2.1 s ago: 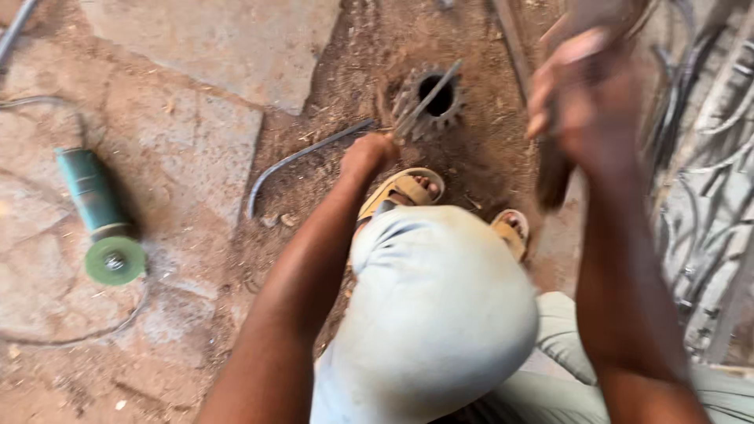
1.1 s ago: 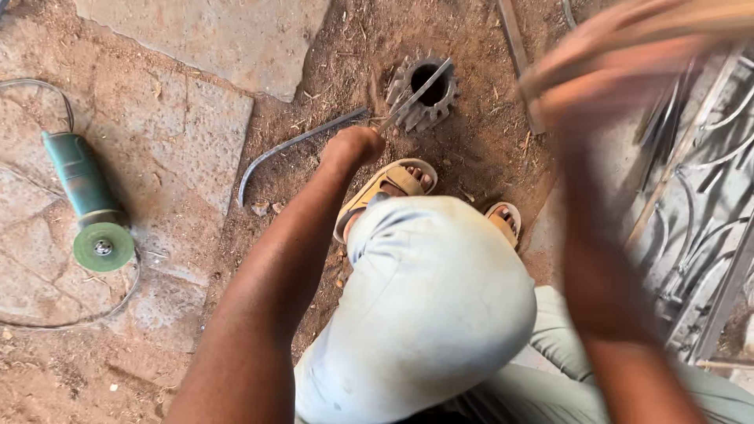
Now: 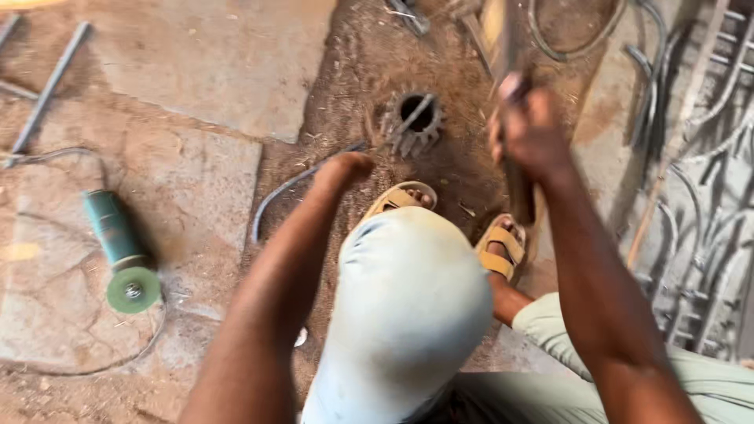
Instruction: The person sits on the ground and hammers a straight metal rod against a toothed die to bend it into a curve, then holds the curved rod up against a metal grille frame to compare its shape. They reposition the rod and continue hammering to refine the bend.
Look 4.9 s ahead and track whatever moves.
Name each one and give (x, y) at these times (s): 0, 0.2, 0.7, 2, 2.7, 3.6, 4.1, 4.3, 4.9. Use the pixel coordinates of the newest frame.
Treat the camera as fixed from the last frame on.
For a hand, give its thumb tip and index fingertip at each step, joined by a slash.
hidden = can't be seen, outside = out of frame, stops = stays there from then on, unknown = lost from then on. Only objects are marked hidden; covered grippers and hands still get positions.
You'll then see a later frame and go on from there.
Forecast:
wooden-handled hammer: (504, 53) (577, 42) (471, 129) (437, 124) (436, 116) (493, 69) (472, 74) (534, 76) (481, 139)
left hand: (367, 161)/(359, 164) (364, 162)/(356, 169) (369, 167)/(364, 181) (404, 153)/(400, 162) (411, 140)/(406, 156) (400, 158)/(393, 170) (401, 146)/(390, 163) (396, 147)/(384, 166) (392, 146)/(393, 174)
right hand: (510, 100)/(507, 106) (606, 16)/(593, 23) (473, 149)/(462, 167) (444, 152)/(449, 162) (439, 146)/(444, 159) (493, 85)/(493, 85) (482, 109)/(479, 130) (580, 42)/(557, 48) (473, 166)/(464, 177)

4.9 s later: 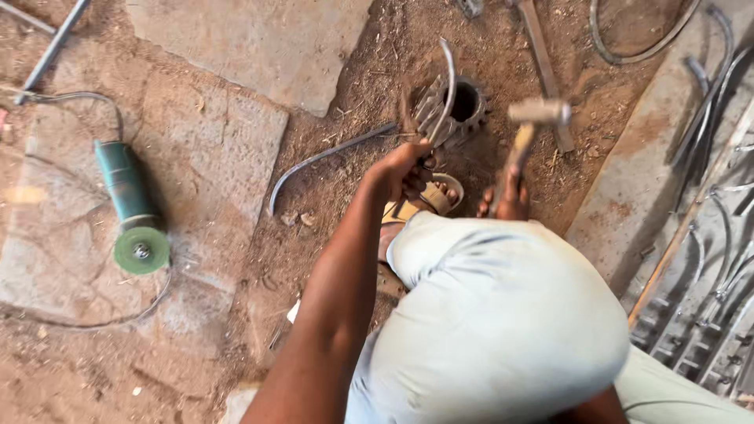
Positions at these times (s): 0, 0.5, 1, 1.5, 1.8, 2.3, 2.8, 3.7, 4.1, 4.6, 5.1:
wooden-handled hammer: (524, 139) (517, 177) stops
curved square metal rod: (442, 121) (422, 97) (329, 135) (322, 156) (323, 156) (325, 160) (329, 161) (336, 158) (334, 158) (334, 158) (326, 160)
left hand: (429, 134)/(425, 165) (430, 124)/(439, 134) (379, 172)/(374, 155) (279, 217)/(260, 206) (282, 218)/(271, 214) (287, 221)/(278, 219) (285, 221)/(279, 219) (298, 177)/(299, 170) (300, 177)/(298, 172) (294, 178)/(292, 168) (278, 202)/(271, 194)
right hand: (511, 167)/(497, 177) (466, 146)/(469, 130) (342, 149)/(341, 143) (338, 150)/(331, 149) (334, 154)/(327, 149) (337, 156)/(332, 153) (337, 159)/(335, 154) (348, 151)/(344, 149) (376, 137)/(372, 136) (380, 135)/(378, 137) (381, 135)/(378, 137)

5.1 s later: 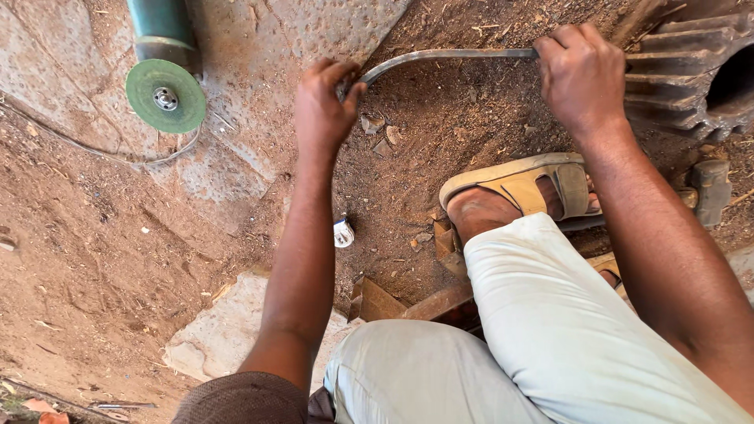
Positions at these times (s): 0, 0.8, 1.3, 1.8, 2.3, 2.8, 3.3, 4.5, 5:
wooden-handled hammer: (689, 198) (689, 198) (689, 198) (689, 198) (689, 198) (689, 198) (689, 198) (702, 209) (746, 99)
curved square metal rod: (454, 53) (460, 52) (458, 52) (451, 53) (443, 51) (457, 49) outside (687, 69) (666, 70)
left hand: (362, 85)/(357, 68) (397, 63)/(393, 55) (394, 64)/(392, 54) (308, 97)/(291, 76) (288, 121)/(282, 93) (294, 125)/(282, 88) (411, 69)/(396, 26) (599, 104)/(569, 107) (611, 98)/(582, 101)
right hand: (550, 50)/(544, 50) (551, 44)/(544, 46) (522, 55)/(525, 44) (445, 58)/(447, 45) (444, 50)/(444, 46) (394, 64)/(397, 55) outside (677, 214)/(647, 206) (680, 146)/(708, 146)

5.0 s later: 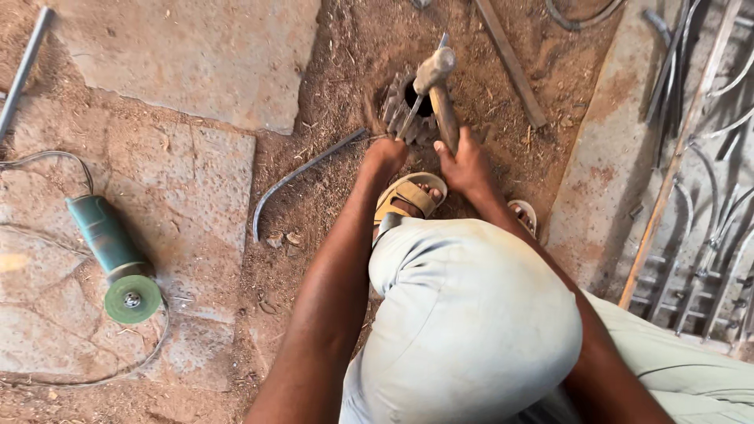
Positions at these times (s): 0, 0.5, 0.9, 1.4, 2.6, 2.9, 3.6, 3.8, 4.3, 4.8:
wooden-handled hammer: (441, 100) (655, 54) (514, 50) (528, 58) (485, 165) stops
curved square metal rod: (413, 112) (425, 101) (422, 98) (420, 104) (344, 118) (289, 163) (306, 174) stops
left hand: (400, 141)/(395, 151) (408, 139)/(398, 145) (414, 137)/(412, 151) (415, 144)/(412, 156) (355, 185)/(351, 165) (262, 234)/(229, 223) (270, 236)/(258, 229) (272, 237)/(260, 229) (278, 239)/(267, 234) (279, 227)/(263, 220)
right hand: (437, 138)/(456, 128) (606, 57)/(614, 14) (515, 102)/(517, 111) (489, 110)/(514, 90) (347, 130)/(342, 124) (320, 157)/(312, 156) (322, 167)/(316, 164) stops

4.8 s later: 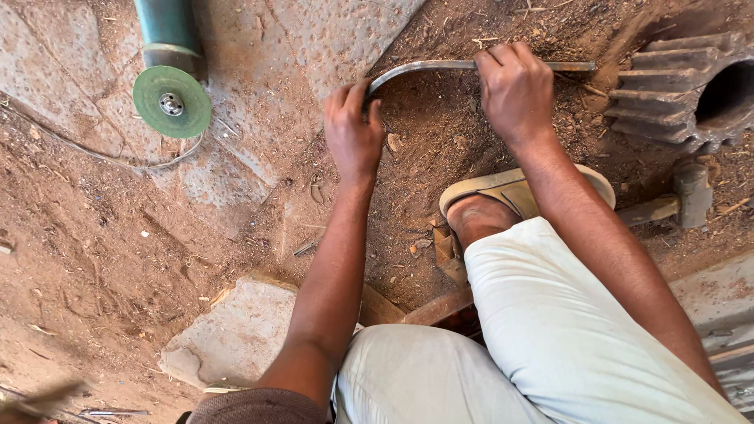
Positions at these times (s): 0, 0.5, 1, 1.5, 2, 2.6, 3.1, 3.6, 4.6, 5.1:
curved square metal rod: (459, 64) (461, 65) (463, 68) (474, 67) (472, 65) (464, 62) (460, 61) (450, 62) (644, 103) (669, 82)
left hand: (377, 102)/(365, 81) (394, 74)/(392, 63) (387, 82)/(390, 69) (390, 79)/(388, 70) (389, 85)/(384, 65) (349, 153)/(331, 135) (364, 117)/(351, 106) (362, 114)/(353, 108) (596, 126)/(561, 130) (609, 91)/(592, 78)
right hand: (482, 57)/(481, 55) (481, 59)/(477, 58) (491, 63)/(483, 57) (580, 57)/(569, 63) (583, 64)/(573, 62) (592, 65)/(590, 56) (605, 59)/(595, 54) (405, 86)/(399, 64) (642, 183)/(665, 195) (634, 208)/(612, 199)

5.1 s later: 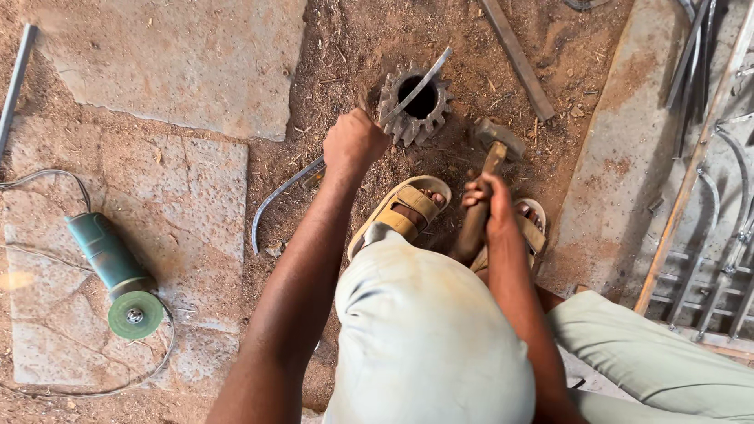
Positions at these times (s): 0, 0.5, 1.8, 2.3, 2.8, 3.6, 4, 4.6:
wooden-handled hammer: (491, 165) (449, 100) (502, 158) (485, 164) stops
curved square metal rod: (398, 108) (399, 107) (389, 109) (334, 104) (295, 177) (299, 181) (302, 180) (305, 180)
left hand: (371, 135)/(365, 135) (373, 130)/(363, 125) (376, 136)/(383, 146) (345, 169)/(325, 140) (267, 245)/(255, 242) (271, 248)/(263, 246) stops
right hand: (485, 174)/(471, 178) (446, 147)/(460, 144) (490, 167)/(488, 169) (326, 117)/(327, 118) (297, 180)/(295, 178) (311, 173)/(307, 171) (326, 158)/(323, 159) (327, 160)/(327, 158)

